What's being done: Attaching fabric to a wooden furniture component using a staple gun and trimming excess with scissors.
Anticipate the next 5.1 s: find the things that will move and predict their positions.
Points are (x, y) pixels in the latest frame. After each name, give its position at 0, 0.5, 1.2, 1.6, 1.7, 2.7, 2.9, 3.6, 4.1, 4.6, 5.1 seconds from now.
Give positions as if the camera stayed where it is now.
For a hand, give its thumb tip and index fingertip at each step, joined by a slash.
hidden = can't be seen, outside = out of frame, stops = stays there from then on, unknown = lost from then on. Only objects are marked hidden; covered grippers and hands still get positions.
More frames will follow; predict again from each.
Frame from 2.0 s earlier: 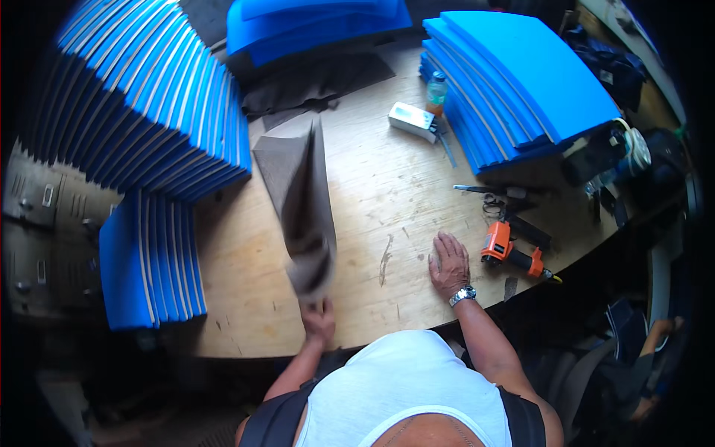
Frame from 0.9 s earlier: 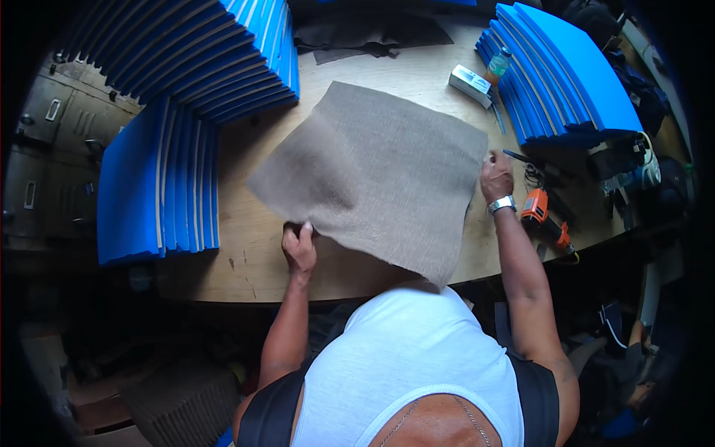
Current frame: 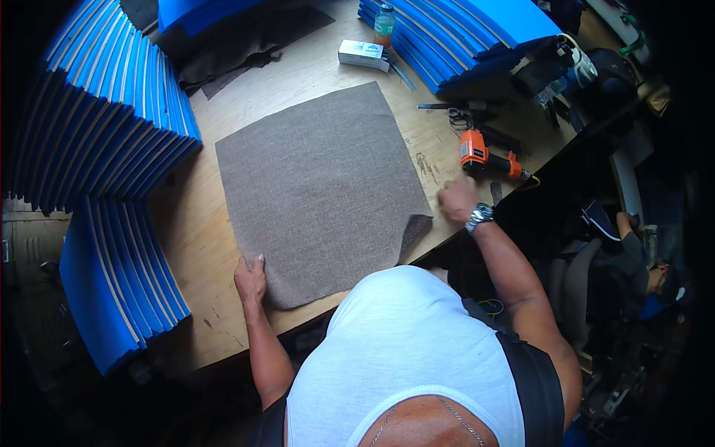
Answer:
grey-brown fabric sheet: (322, 192) (330, 194) (338, 184) (341, 188) (340, 189) (296, 114) stops
plywood board with blue foam padding: (92, 291) (92, 291) (96, 301) (84, 293) (81, 298) (77, 378) (180, 274) (330, 201) (334, 200) stops
left hand: (260, 254)/(253, 255) (276, 273)/(270, 276) (125, 295)/(96, 292) (102, 302)/(81, 295) (96, 306)/(77, 299) unknown
right hand: (442, 202)/(443, 200) (429, 211)/(440, 205) (441, 187)/(451, 190) (445, 189)/(453, 195) (445, 190)/(453, 195) (387, 225)/(375, 200) (357, 272)/(325, 244) (413, 203)/(423, 183) (418, 180)/(423, 165) (421, 176)/(421, 165) (425, 171)/(424, 166)

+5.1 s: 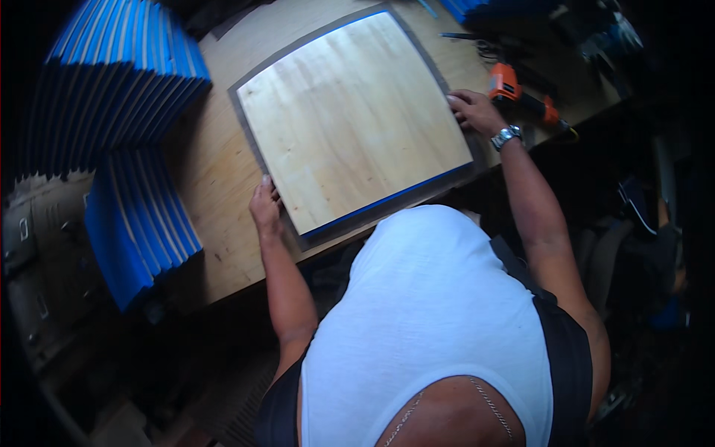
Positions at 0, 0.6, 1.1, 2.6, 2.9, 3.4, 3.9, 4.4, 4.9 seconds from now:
grey-brown fabric sheet: (302, 41) (302, 41) (302, 41) (298, 44) (299, 44) (302, 40) (310, 32) (352, 30) (330, 25)
plywood board with blue foam padding: (352, 121) (349, 120) (354, 121) (348, 119) (349, 124) (352, 122) (324, 117) (326, 132) (319, 121)
left hand: (265, 178)/(273, 175) (280, 175)/(280, 170) (276, 176)/(275, 171) (282, 193)/(273, 196) (287, 218)/(287, 220) (287, 224)/(290, 225) (289, 192)/(287, 191) (409, 210)/(399, 209) (407, 192)/(403, 199)
right hand: (448, 98)/(448, 94) (442, 96)/(444, 90) (436, 95)/(438, 87) (462, 113)/(468, 107) (469, 130)/(474, 128) (472, 153)/(468, 146) (431, 191)/(435, 192) (412, 196)/(412, 196) (364, 179)/(337, 163)

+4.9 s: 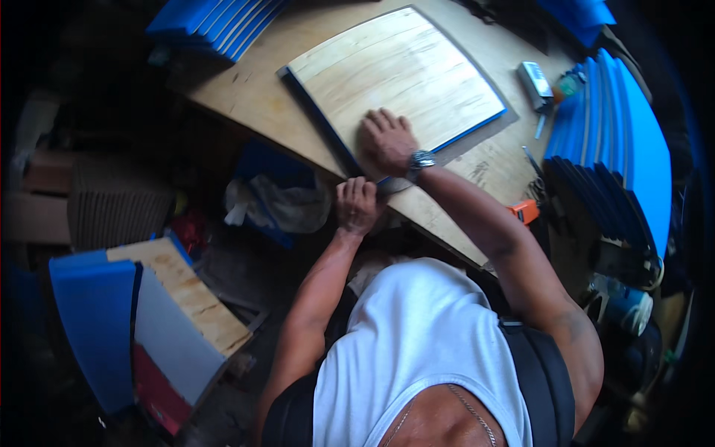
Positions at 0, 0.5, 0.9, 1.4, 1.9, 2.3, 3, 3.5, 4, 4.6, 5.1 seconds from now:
grey-brown fabric sheet: (471, 56) (472, 61) (469, 67) (446, 140) (443, 141) (326, 147) (370, 181) (397, 167) (406, 165) (399, 172) (394, 171)
plywood board with blue foam padding: (391, 87) (396, 86) (384, 92) (379, 95) (381, 100) (382, 104) (386, 110) (387, 111) (390, 100) stops
orange and black staple gun: (524, 211) (524, 211) (524, 211) (524, 211) (524, 211) (524, 211) (524, 211) (520, 226) (502, 210) (419, 180) (417, 182)
left hand: (379, 189)/(372, 188) (364, 198)/(356, 196) (370, 193)/(362, 194) (385, 206)/(377, 211) (381, 196)/(377, 197) (379, 202)/(367, 209) (359, 182)/(365, 190) (361, 178)/(364, 191) (372, 174)/(373, 192) (375, 171)/(381, 179) (374, 171)/(379, 181)
right hand: (367, 148)/(366, 121) (351, 146)/(353, 125) (346, 141)/(339, 118) (361, 147)/(353, 116) (365, 155)/(354, 124) unknown

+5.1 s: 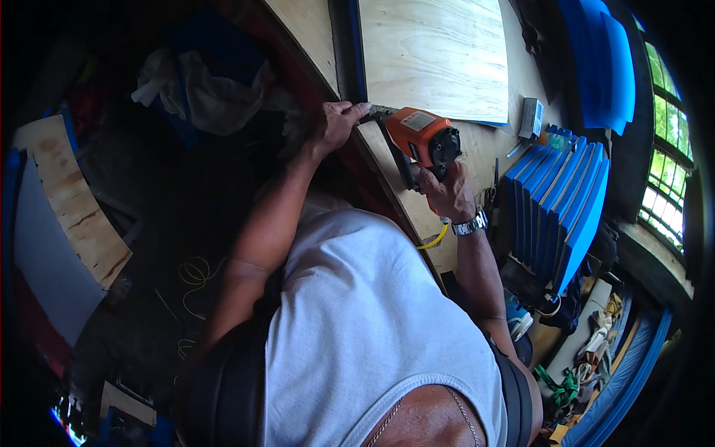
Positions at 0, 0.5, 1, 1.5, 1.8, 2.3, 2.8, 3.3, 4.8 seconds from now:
grey-brown fabric sheet: (378, 113) (380, 106) (380, 121) (428, 140) (401, 161) (417, 164) (450, 149) (452, 157) (441, 166)
plywood board with blue foam padding: (433, 54) (424, 39) (435, 44) (417, 44) (420, 69) (430, 81) (448, 64) (444, 64) (437, 56)
orange and black staple gun: (422, 145) (453, 186) (464, 209) (458, 212) stops
left hand: (368, 105)/(361, 115) (329, 92)/(311, 105) outside (357, 2)/outside (328, 125)/(326, 71) (319, 158)/(368, 151) (396, 153)/(434, 149) (383, 162)/(415, 166) (369, 169)/(409, 166)
right hand: (411, 169)/(419, 169) (446, 220)/(463, 202) (442, 195)/(467, 188) (380, 169)/(397, 162) (386, 196)/(393, 191) (322, 178)/(331, 173) (369, 176)/(377, 185) (377, 171)/(379, 177) (358, 172)/(342, 173)

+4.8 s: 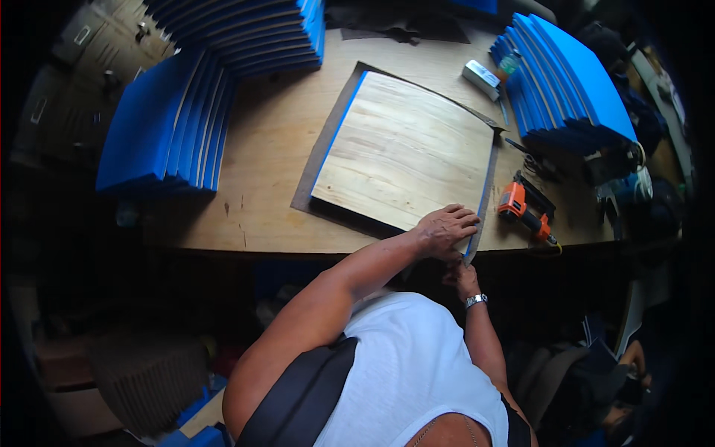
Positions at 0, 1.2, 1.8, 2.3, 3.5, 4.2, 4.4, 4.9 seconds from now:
grey-brown fabric sheet: (488, 196) (476, 200) (478, 199) (474, 196) (482, 185) (481, 185) (482, 182) (487, 184)
plywood board with blue foam padding: (404, 151) (426, 167) (426, 166) (429, 166) (431, 158) (424, 150) (429, 150) (444, 159)
left hand: (458, 255)/(474, 227) (460, 217)/(466, 200) (458, 213)/(464, 194) (469, 221)/(475, 198) (466, 242)/(473, 232) (459, 250)/(465, 245) (460, 249)/(465, 245) (462, 240)/(468, 237)
right hand: (456, 255)/(449, 263) (453, 248)/(441, 263) (456, 255)/(446, 269) (447, 249)/(436, 263) (472, 239)/(472, 255) (477, 244)/(468, 260) (515, 228)/(520, 224) (522, 206)/(523, 209)

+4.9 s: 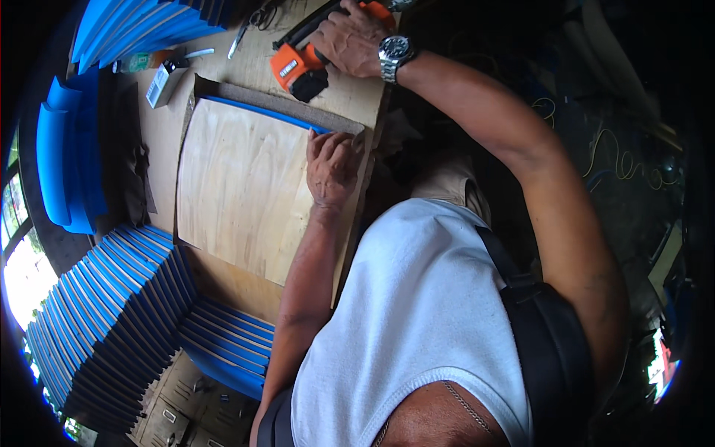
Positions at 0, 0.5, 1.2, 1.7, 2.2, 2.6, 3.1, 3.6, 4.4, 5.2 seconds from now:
grey-brown fabric sheet: (285, 105) (286, 108) (288, 110) (283, 113) (275, 110) (218, 153) (199, 167) (198, 184) (319, 233) (331, 248)
plywood board with blue foam padding: (248, 184) (252, 192) (249, 192) (244, 195) (251, 200) (245, 236) (251, 237) (262, 235) (240, 209) (259, 207)
orange and black staple gun: (318, 56) (418, 166) (396, 178) (392, 185) (449, 173) (452, 138) (423, 81) (349, 33) (309, 23) (309, 23)
left hand: (358, 151)/(355, 144) (352, 144)/(349, 136) (353, 140)/(349, 134) (341, 136)/(339, 131) (366, 157)/(348, 133) (287, 131)/(274, 124) (282, 121)/(270, 116) (347, 243)/(317, 239) (275, 149)/(246, 154) (317, 146)/(281, 154)
right hand: (324, 47)/(331, 41) (419, 194)/(425, 164) (388, 207)/(397, 191) (384, 207)/(395, 193) (440, 198)/(446, 176) (462, 159)/(460, 134) (451, 100)/(432, 80) (386, 25)/(337, 29) (324, 142)/(334, 130) (369, 150)/(389, 160)

